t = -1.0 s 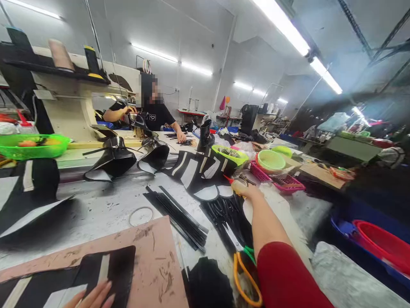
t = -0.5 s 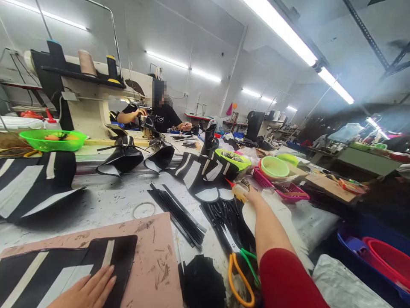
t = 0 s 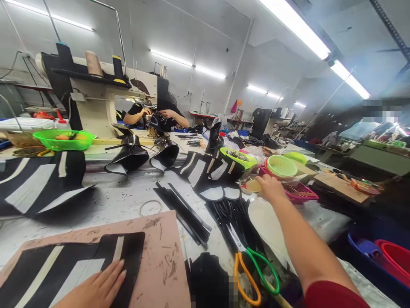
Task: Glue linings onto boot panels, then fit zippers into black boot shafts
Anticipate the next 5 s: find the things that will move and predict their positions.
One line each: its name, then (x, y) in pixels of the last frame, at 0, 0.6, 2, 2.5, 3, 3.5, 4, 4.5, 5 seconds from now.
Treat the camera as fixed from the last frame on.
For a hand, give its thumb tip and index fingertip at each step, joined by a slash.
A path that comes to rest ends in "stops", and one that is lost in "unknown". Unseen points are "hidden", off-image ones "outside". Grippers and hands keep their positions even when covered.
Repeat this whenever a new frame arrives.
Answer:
glue squeeze bottle with red nozzle: (254, 185) (200, 233) (176, 232) (176, 233) (177, 242) (179, 257) (176, 286) (183, 289) outside
black boot panel with white strips: (80, 272) outside outside stops
right hand: (260, 190)/(257, 179) (203, 239)/(216, 205) (169, 240)/(183, 224) (171, 238)/(183, 225) (174, 244)/(185, 230) (175, 265)/(187, 250) (173, 288)/(185, 265) (181, 306)/(190, 278) outside/(184, 292)

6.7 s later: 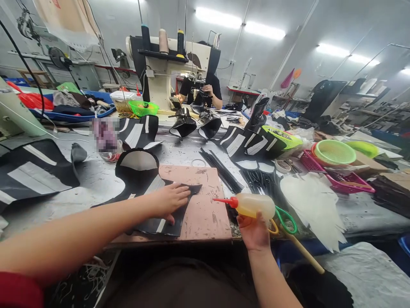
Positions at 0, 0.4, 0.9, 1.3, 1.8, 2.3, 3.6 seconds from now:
glue squeeze bottle with red nozzle: (252, 205) (217, 192) (215, 197) (213, 195) (214, 203) (215, 198) (215, 226)
right hand: (257, 209)/(253, 201) (212, 195)/(225, 189) (205, 200)/(221, 198) (208, 200)/(221, 193) (211, 205)/(219, 196) (212, 204)/(222, 195) (215, 232)/(221, 215)

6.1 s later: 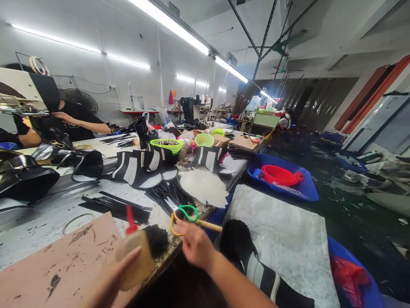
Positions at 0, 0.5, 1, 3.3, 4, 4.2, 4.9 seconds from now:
glue squeeze bottle with red nozzle: (135, 255) (98, 262) (45, 272) stops
black boot panel with white strips: (256, 269) (256, 269) (256, 269) outside outside outside outside
right hand: (184, 235)/(174, 228) (214, 200)/(215, 196) (228, 186)/(225, 188) outside outside outside outside

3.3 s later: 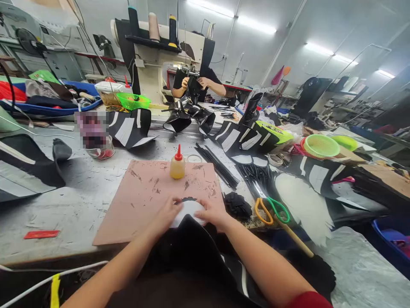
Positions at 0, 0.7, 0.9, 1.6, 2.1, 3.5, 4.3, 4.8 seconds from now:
glue squeeze bottle with red nozzle: (177, 167) (177, 167) (177, 167) (177, 167) (177, 167) (239, 150) (274, 187) (249, 184)
black boot panel with white strips: (195, 248) (191, 249) (191, 249) (191, 250) (192, 246) (151, 201) (92, 214) (143, 201)
white half-round toe lining: (189, 210) (192, 205) (193, 204) (192, 207) (193, 208) (178, 193) (150, 214) (160, 244)
left hand: (183, 207)/(181, 204) (182, 209)/(178, 208) (183, 210)/(179, 210) (182, 210)/(184, 208) (180, 211)/(183, 210) (159, 153)/(163, 150) (161, 197)/(155, 192) (171, 229)/(170, 200)
right hand: (193, 216)/(193, 207) (199, 212)/(205, 213) (203, 208)/(210, 210) (203, 216)/(203, 213) (205, 218)/(205, 216) (226, 153)/(240, 144) (277, 190)/(277, 181) (251, 184)/(247, 176)

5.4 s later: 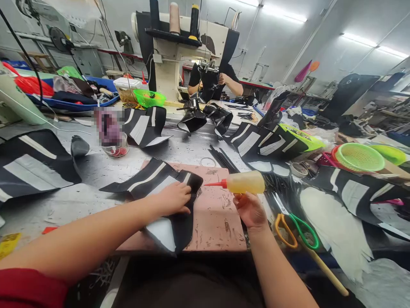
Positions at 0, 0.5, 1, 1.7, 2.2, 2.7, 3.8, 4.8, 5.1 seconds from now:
glue squeeze bottle with red nozzle: (243, 183) (236, 182) (222, 170) (221, 171) (222, 180) (224, 191) (225, 215) (281, 222) (266, 209)
black boot panel with white strips: (160, 192) (159, 190) (159, 189) (159, 189) (159, 189) (159, 189) (159, 189) (151, 214) (156, 201)
left hand: (187, 214)/(190, 198) (183, 225)/(194, 190) (179, 226)/(194, 191) (177, 226)/(193, 189) (178, 223)/(193, 188) (182, 224)/(194, 191) (179, 225)/(194, 189) (161, 202)/(168, 204) (200, 240)/(202, 202)
right hand: (245, 191)/(243, 184) (233, 185)/(235, 178) (216, 172)/(222, 168) (215, 171)/(219, 167) (219, 182)/(220, 178) (220, 193)/(221, 189) (221, 219)/(225, 208) (288, 225)/(274, 210) (261, 212)/(262, 198)

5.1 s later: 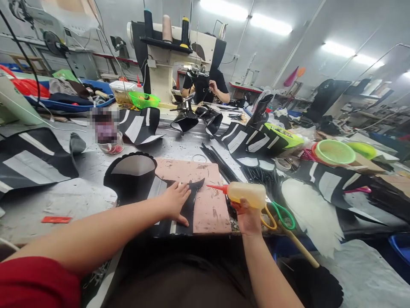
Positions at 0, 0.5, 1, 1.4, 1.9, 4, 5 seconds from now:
glue squeeze bottle with red nozzle: (245, 194) (226, 192) (224, 195) (225, 192) (225, 194) (233, 185) (287, 246)
black boot panel with white strips: (149, 192) (148, 190) (148, 190) (148, 190) (148, 190) (138, 197) hidden
left hand: (189, 226)/(192, 193) (185, 227)/(192, 189) (184, 229)/(192, 190) (184, 230)/(193, 191) (185, 228)/(192, 190) (167, 186)/(173, 191) outside
right hand: (240, 196)/(243, 186) (216, 193)/(232, 187) (216, 196)/(231, 189) (220, 195)/(228, 189) (221, 199)/(226, 191) (233, 178)/(228, 182) unknown

